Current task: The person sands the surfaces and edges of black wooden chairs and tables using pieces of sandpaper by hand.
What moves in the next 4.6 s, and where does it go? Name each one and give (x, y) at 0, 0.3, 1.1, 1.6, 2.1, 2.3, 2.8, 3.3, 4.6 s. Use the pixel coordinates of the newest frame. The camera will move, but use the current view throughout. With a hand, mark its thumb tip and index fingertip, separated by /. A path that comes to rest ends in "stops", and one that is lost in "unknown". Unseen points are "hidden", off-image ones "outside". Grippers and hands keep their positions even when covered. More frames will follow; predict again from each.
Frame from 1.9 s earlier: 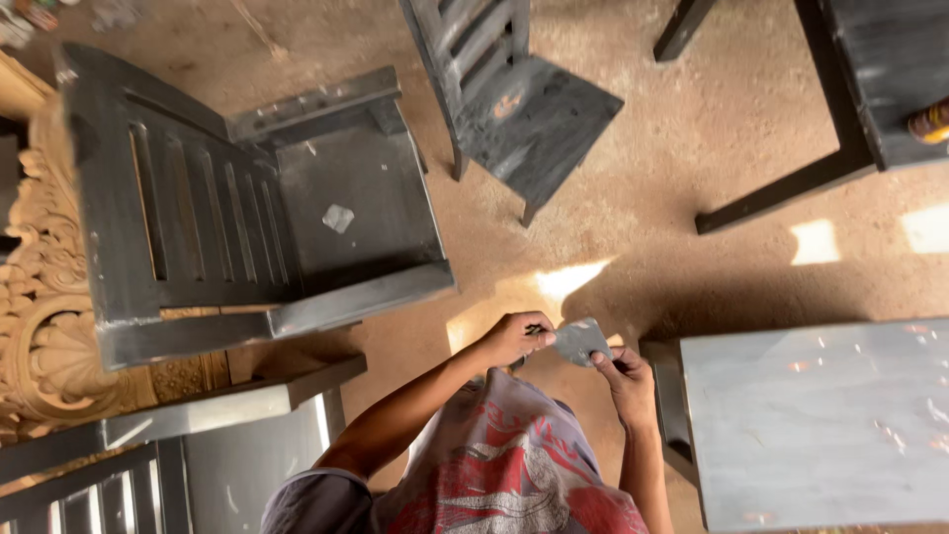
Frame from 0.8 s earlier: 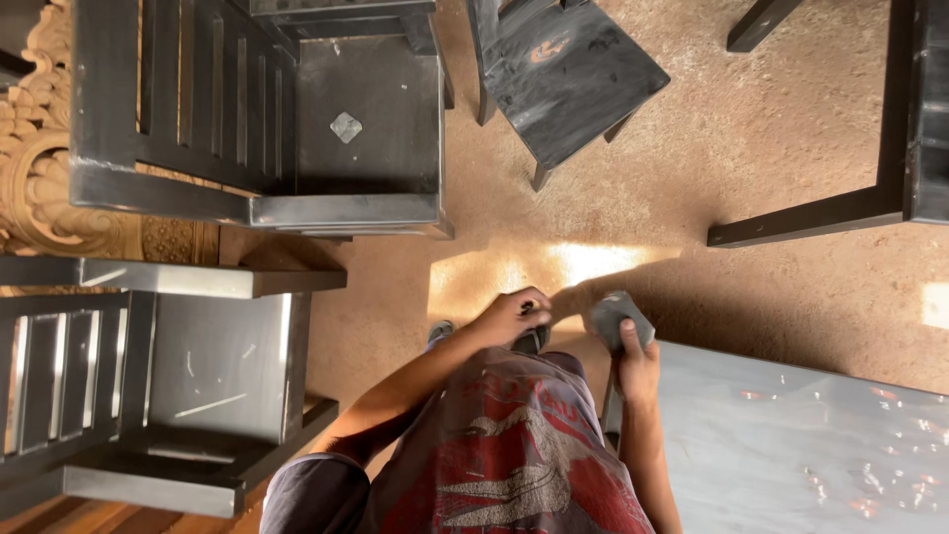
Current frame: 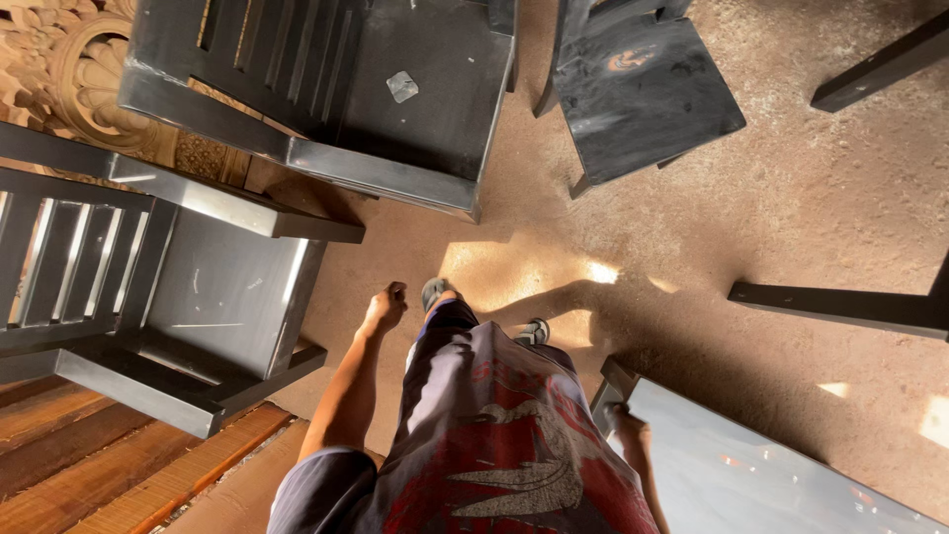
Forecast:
grey sandpaper piece: (615, 414) (620, 368) (494, 355) (513, 349) (510, 394) (485, 408) (514, 393) (505, 385) (636, 242)
left hand: (408, 297)/(406, 282) (384, 242)/(384, 233) (378, 164)/(381, 171) (412, 198)/(418, 192) (466, 202)/(470, 203) (465, 208)/(464, 207) (455, 202)/(478, 176) (438, 196)/(441, 168) (659, 238)/(653, 242)
right hand: (609, 391)/(605, 411) (612, 349)/(613, 351) (495, 321)/(496, 331) (520, 330)/(524, 340) (514, 381)/(516, 389) (491, 386)/(490, 401) (513, 385)/(510, 392) (506, 364)/(512, 368) (711, 273)/(723, 265)

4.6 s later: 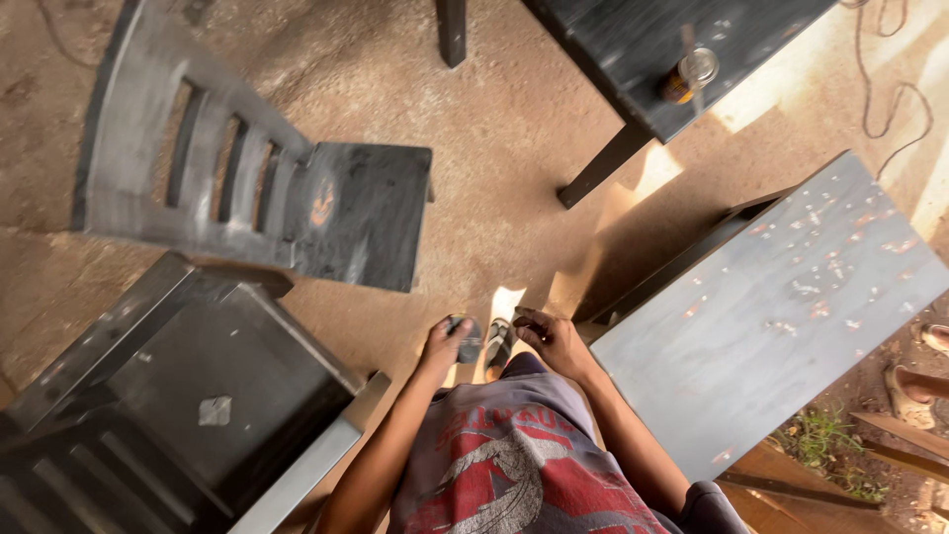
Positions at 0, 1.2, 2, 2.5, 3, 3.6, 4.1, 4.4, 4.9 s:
grey sandpaper piece: (466, 340) (479, 111) (472, 111) (436, 111) (345, 27) outside outside outside outside
yellow can with a putty knife on top: (690, 74) (690, 74) (682, 38) outside outside outside outside outside outside
left hand: (472, 324)/(474, 322) (486, 99)/(485, 113) (474, 87)/(465, 103) (420, 96)/(432, 107) (320, 12)/(331, 30) outside outside outside outside
right hand: (517, 332)/(517, 311) (668, 74)/(695, 67) (661, 25)/(684, 5) outside outside outside outside outside outside

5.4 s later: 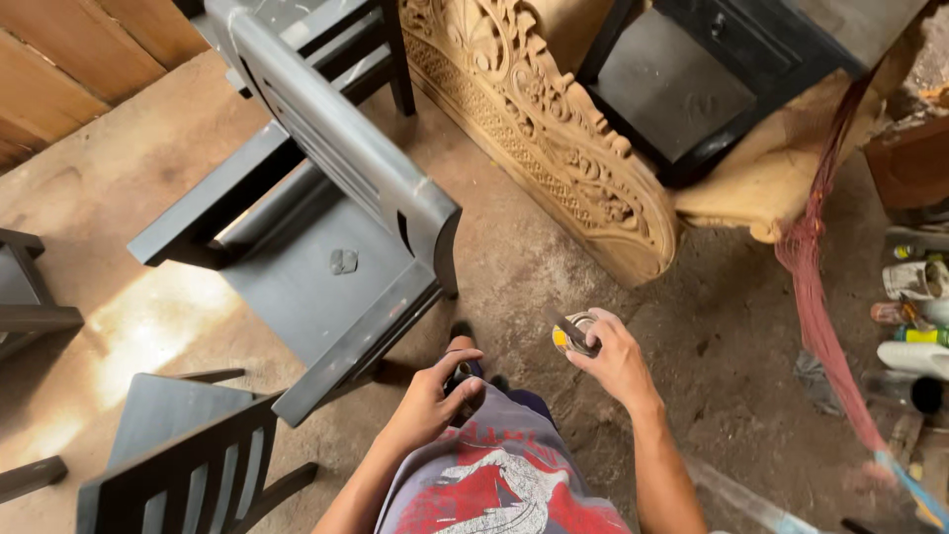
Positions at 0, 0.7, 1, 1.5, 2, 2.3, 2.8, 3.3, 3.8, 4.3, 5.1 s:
grey sandpaper piece: (463, 392) (461, 161) (454, 118) (462, 39) outside outside outside outside outside outside (347, 2)
yellow can with a putty knife on top: (575, 335) (535, 145) (496, 72) outside outside outside outside outside outside hidden hidden
left hand: (480, 382)/(481, 355) (470, 153)/(462, 129) (459, 106)/(440, 92) (461, 24)/(442, 23) outside outside outside outside outside outside (358, 8)/(354, 30)
right hand: (570, 354)/(594, 342) (537, 161)/(554, 145) (508, 84)/(518, 63) outside outside outside outside outside outside outside outside

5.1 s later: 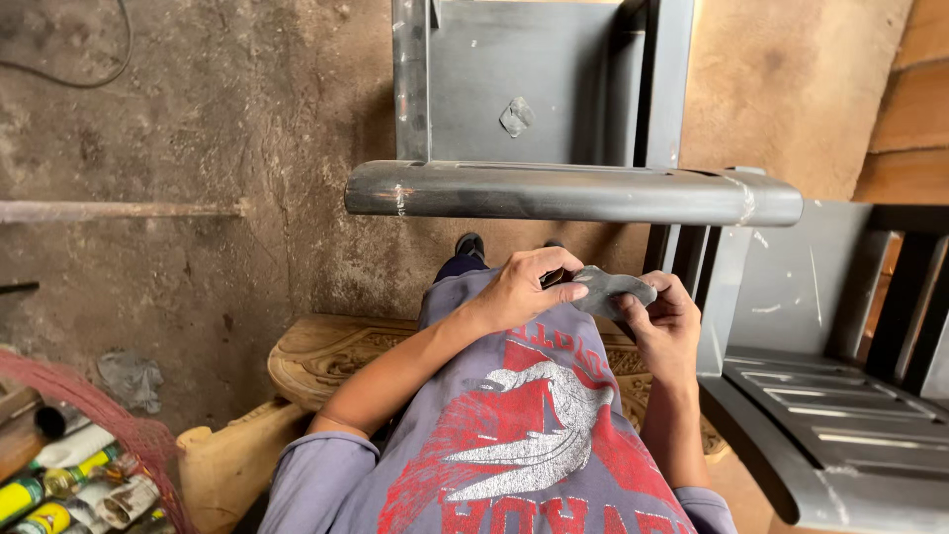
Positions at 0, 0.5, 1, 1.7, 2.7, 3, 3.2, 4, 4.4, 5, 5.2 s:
grey sandpaper piece: (611, 292) (690, 290) (711, 284) (695, 241) (699, 232) (700, 230) (712, 230) (729, 242) (753, 244) (743, 243) (740, 238)
small folded sandpaper scrap: (555, 276) (631, 263) (674, 226) hidden hidden hidden hidden hidden hidden hidden hidden
left hand: (583, 291)/(577, 271) (661, 274)/(652, 259) (694, 240)/(702, 215) (726, 213)/(746, 195) stops
right hand: (626, 295)/(634, 287) (695, 293)/(670, 271) (727, 285)/(716, 265) (704, 243)/(712, 233) (691, 226)/(718, 222) (690, 226)/(719, 222) (701, 227)/(735, 223) (713, 235)/(752, 235) (724, 236)/(769, 236) (718, 237)/(764, 236) (718, 235)/(758, 232)

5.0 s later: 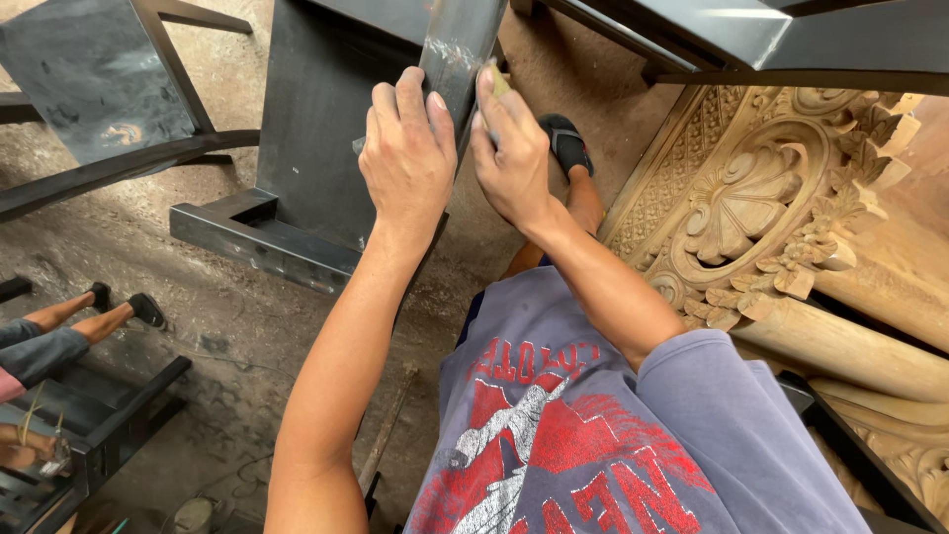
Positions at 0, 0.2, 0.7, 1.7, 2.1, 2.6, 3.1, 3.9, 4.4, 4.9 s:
grey sandpaper piece: (495, 83) (496, 71) (491, 68) (513, 47) (511, 51) (489, 94) (486, 98) (480, 89) (492, 92) (495, 29)
right hand: (480, 110)/(489, 59) (484, 98)/(492, 47) (486, 99)/(490, 52) (509, 98)/(496, 52) (511, 101)/(514, 57) (489, 115)/(494, 59) (488, 116)/(490, 62) (481, 99)/(492, 49) (495, 101)/(503, 54) (509, 79)/(490, 45)

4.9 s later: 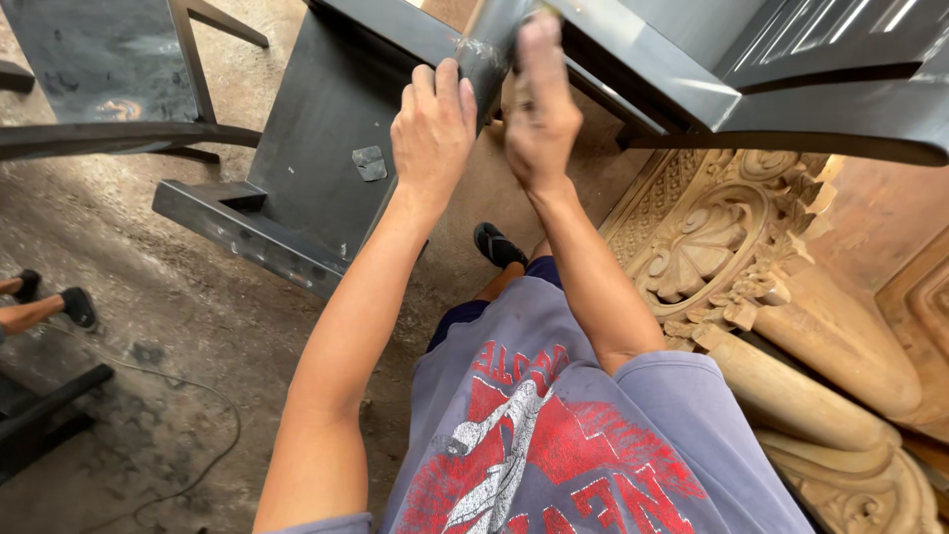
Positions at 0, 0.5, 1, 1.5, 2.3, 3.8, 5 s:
grey sandpaper piece: (528, 42) (625, 234) (574, 84) outside (505, 41) (491, 87) (439, 206)
left hand: (467, 84)/(449, 64) (460, 93)/(455, 50) (462, 88)/(445, 55) (469, 107)/(432, 79) (488, 113)/(439, 94) (369, 352)/(358, 352) (385, 373)/(361, 346)
right hand: (530, 87)/(525, 49) (631, 232)/(636, 212) (581, 100)/(544, 62) (550, 36)/outside (510, 75)/(462, 44) (506, 95)/(471, 73) (463, 213)/(423, 190)

